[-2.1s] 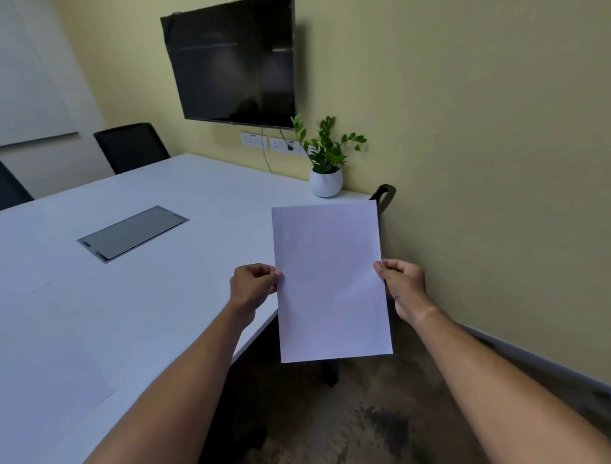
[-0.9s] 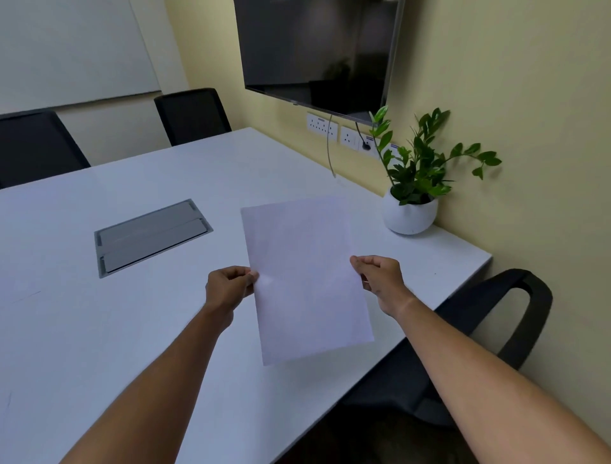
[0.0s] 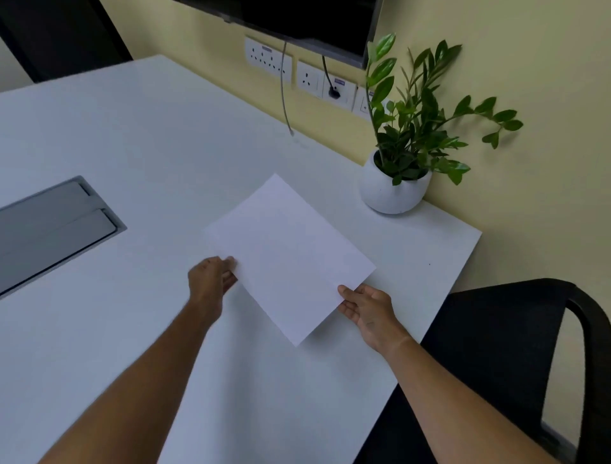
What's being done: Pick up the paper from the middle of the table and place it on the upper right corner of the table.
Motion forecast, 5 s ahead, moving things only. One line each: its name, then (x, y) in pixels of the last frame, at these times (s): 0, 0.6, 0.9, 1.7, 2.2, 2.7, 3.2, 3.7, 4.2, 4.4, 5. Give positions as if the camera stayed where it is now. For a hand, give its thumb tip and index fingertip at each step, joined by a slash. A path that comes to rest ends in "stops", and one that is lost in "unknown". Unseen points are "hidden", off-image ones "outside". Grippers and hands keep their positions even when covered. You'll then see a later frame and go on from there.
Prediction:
white paper sheet: (289, 256) (307, 286) (312, 293) (318, 288) (318, 290) (320, 290) (324, 297) (324, 297) (324, 297) (324, 297) hidden
left hand: (231, 264)/(226, 262) (254, 242)/(255, 243) (269, 246)/(267, 247) (282, 242)/(281, 244) (282, 243)/(279, 245) (282, 243)/(279, 247) (305, 261)/(293, 236) (312, 265)/(292, 223) (289, 306)/(239, 247) (282, 381)/(199, 313) unknown
right hand: (339, 290)/(338, 284) (359, 308)/(359, 305) (366, 311)/(365, 309) (370, 305)/(377, 309) (371, 306)/(377, 311) (375, 304)/(376, 315) (359, 284)/(377, 273) (335, 276)/(362, 240) (318, 298)/(351, 236) (314, 357)/(351, 267) unknown

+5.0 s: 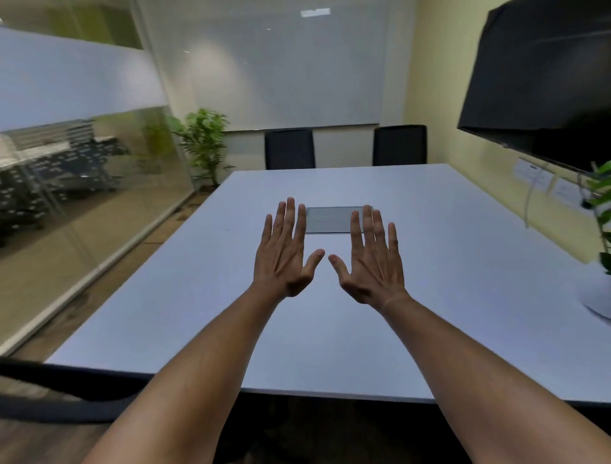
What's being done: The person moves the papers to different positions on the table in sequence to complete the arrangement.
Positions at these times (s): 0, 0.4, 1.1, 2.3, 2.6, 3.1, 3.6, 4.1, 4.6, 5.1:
left hand: (320, 247)/(298, 205) (156, 287)/(113, 238) outside outside outside (33, 179)/(20, 156) (104, 159)/(97, 139) (158, 158)/(161, 142) (207, 163)/(213, 148) (233, 178)/(243, 168)
right hand: (333, 254)/(359, 211) (183, 284)/(210, 228) outside outside outside (44, 178)/(61, 158) (108, 161)/(120, 146) (163, 163)/(173, 151) (208, 166)/(217, 157) (229, 182)/(237, 177)

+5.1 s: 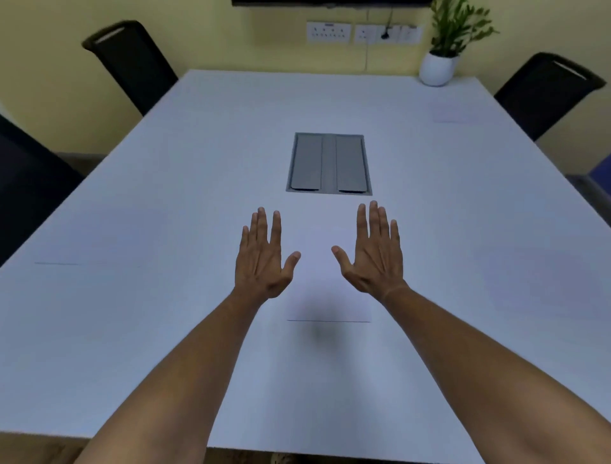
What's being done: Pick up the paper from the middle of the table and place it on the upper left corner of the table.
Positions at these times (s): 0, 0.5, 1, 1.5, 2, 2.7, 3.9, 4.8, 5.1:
white paper sheet: (329, 281) (329, 281) (329, 281) (327, 274) (323, 269) (299, 249) outside outside outside
left hand: (295, 251)/(273, 211) (309, 269)/(292, 241) (308, 267)/(286, 246) (297, 258)/(286, 252) (289, 259)/(290, 261) (256, 248)/(255, 250) outside outside outside
right hand: (337, 246)/(365, 206) (344, 269)/(366, 240) (344, 272)/(366, 257) (344, 275)/(364, 264) (351, 259)/(365, 257) (334, 239)/(335, 242) outside outside outside

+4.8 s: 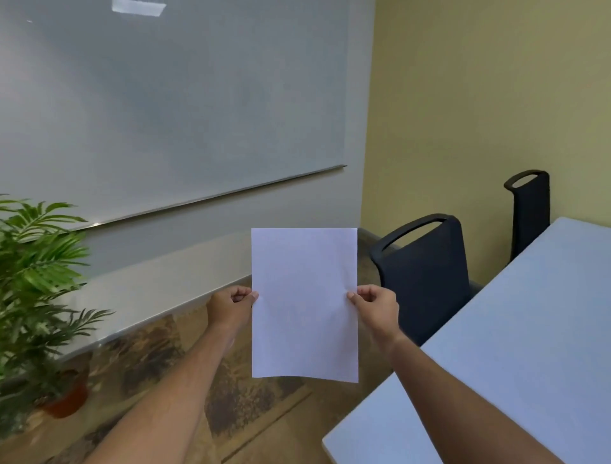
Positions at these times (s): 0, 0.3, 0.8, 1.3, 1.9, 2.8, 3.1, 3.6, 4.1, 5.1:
white paper sheet: (305, 303) (307, 262) (312, 222) (348, 196) (423, 184) (553, 191) (586, 200) (601, 230) (596, 249) (592, 253)
left hand: (256, 293)/(254, 294) (271, 251)/(269, 250) (289, 213)/(288, 213) (331, 188)/(329, 187) (413, 176)/(412, 176) (555, 174)/(554, 174) (592, 185)/(590, 184) outside (610, 238)/(610, 240) (607, 243)/(608, 246)
right hand: (349, 293)/(348, 297) (346, 259)/(344, 262) (342, 225)/(339, 226) (373, 199)/(370, 198) (445, 187)/(444, 185) (577, 200)/(577, 201) (609, 210)/(606, 208) (606, 242)/(598, 239) (598, 260)/(592, 259) (600, 262)/(592, 261)

